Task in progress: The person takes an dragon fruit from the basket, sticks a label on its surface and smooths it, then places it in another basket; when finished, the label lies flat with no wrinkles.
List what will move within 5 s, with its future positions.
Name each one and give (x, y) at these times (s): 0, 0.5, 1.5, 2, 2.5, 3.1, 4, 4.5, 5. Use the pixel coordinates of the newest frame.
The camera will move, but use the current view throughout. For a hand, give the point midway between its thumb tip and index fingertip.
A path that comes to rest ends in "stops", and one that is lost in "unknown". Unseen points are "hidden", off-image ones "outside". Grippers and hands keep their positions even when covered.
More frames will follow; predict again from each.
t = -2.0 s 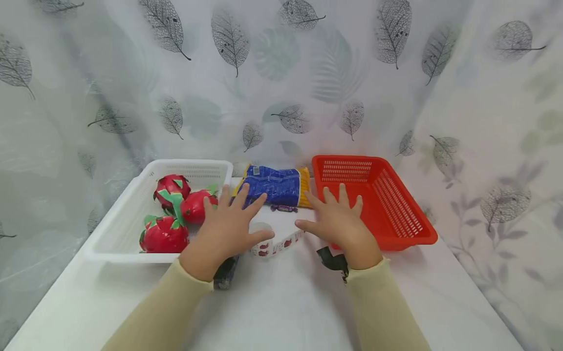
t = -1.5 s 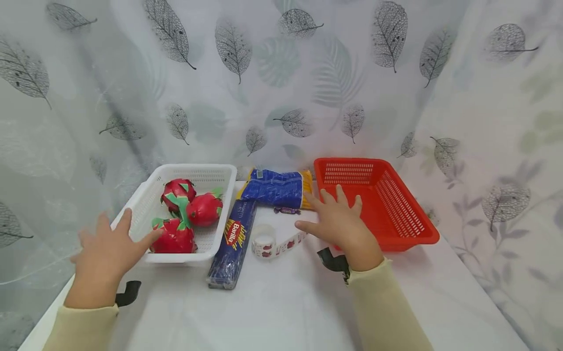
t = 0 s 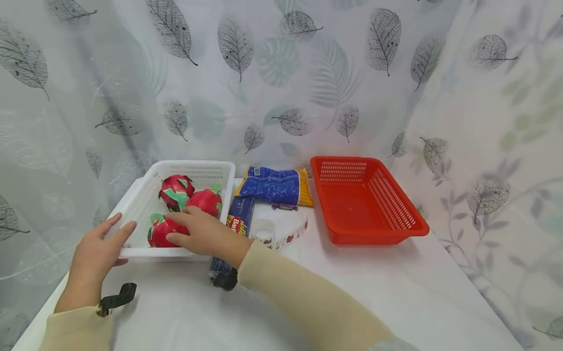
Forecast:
red dragon fruit: (165, 233) (167, 233) (169, 231) (175, 213) (255, 206) (317, 251) (298, 250) stops
right hand: (168, 229) (165, 234) (167, 232) (178, 211) (261, 210) (319, 253) (300, 244) stops

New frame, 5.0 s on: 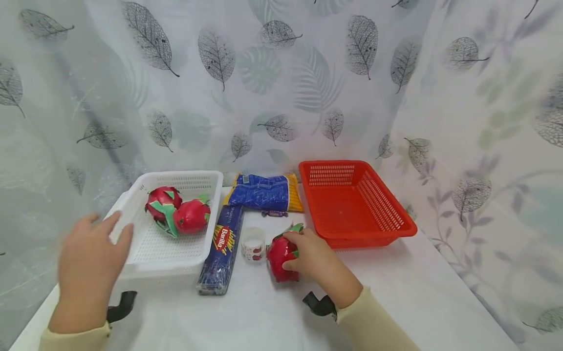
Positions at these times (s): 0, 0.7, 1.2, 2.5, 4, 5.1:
roll of fruit labels: (253, 246) (253, 246) (269, 239) (261, 229) (272, 235) (261, 236)
right hand: (286, 253) (285, 254) (285, 254) (295, 202) (289, 192) (279, 207)

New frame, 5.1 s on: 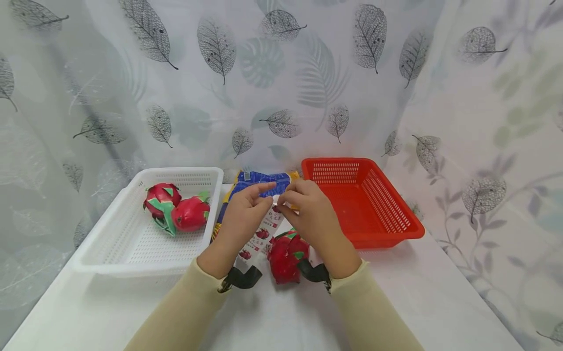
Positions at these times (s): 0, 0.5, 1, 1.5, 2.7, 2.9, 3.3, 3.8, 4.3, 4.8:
red dragon fruit: (288, 258) (288, 258) (288, 258) (289, 258) (287, 238) stops
roll of fruit labels: (259, 239) (259, 233) (265, 232) (251, 212) stops
white printed fruit label: (277, 209) (278, 211) (282, 209) (313, 193) (300, 224) (294, 234) (287, 238) stops
left hand: (276, 191) (258, 189) (263, 199) (289, 254) (288, 241) stops
right hand: (280, 207) (285, 211) (296, 205) (320, 192) (300, 217) (294, 228) (288, 234) (286, 234) (286, 229) (286, 227)

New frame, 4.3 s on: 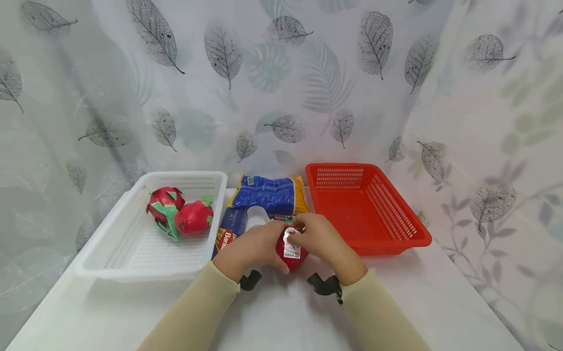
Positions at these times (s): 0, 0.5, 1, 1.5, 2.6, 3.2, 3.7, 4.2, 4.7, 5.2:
left hand: (293, 251) (293, 250) (292, 250) (292, 250) (292, 251) (292, 251) (291, 251) (291, 240) (283, 228) (275, 220)
right hand: (291, 235) (291, 233) (291, 231) (293, 232) (291, 237) (293, 244) (292, 239) (290, 242) (280, 251) (279, 255)

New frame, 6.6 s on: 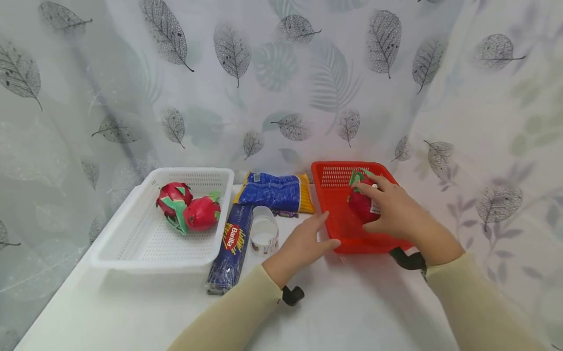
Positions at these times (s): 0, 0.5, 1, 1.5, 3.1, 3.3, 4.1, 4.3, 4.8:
red dragon fruit: (364, 201) (379, 213) (378, 222) (376, 224) hidden (378, 222) stops
white printed fruit label: (375, 205) (389, 214) (389, 221) (388, 224) hidden (380, 223) stops
left hand: (336, 227) (342, 227) (343, 227) (342, 227) (220, 230) (126, 232) (115, 235) stops
right hand: (361, 207) (376, 220) (380, 227) (377, 228) (334, 225) (298, 226) (191, 231) (189, 226) (192, 232)

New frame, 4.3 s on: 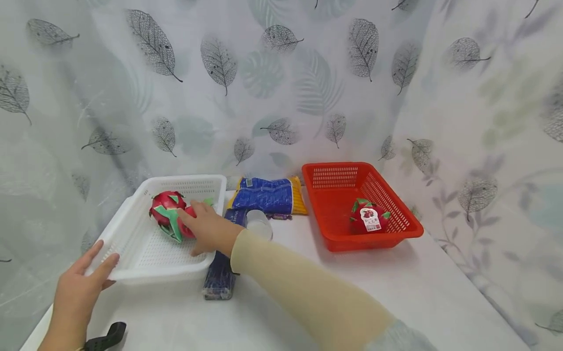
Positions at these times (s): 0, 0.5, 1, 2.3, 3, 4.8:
red dragon fruit: (194, 221) (192, 222) (189, 227) (256, 204) (291, 213) (299, 249)
left hand: (106, 248) (108, 246) (109, 247) (107, 247) (108, 247) (113, 230)
right hand: (184, 234) (187, 239) (186, 240) (257, 212) (291, 223) (299, 252)

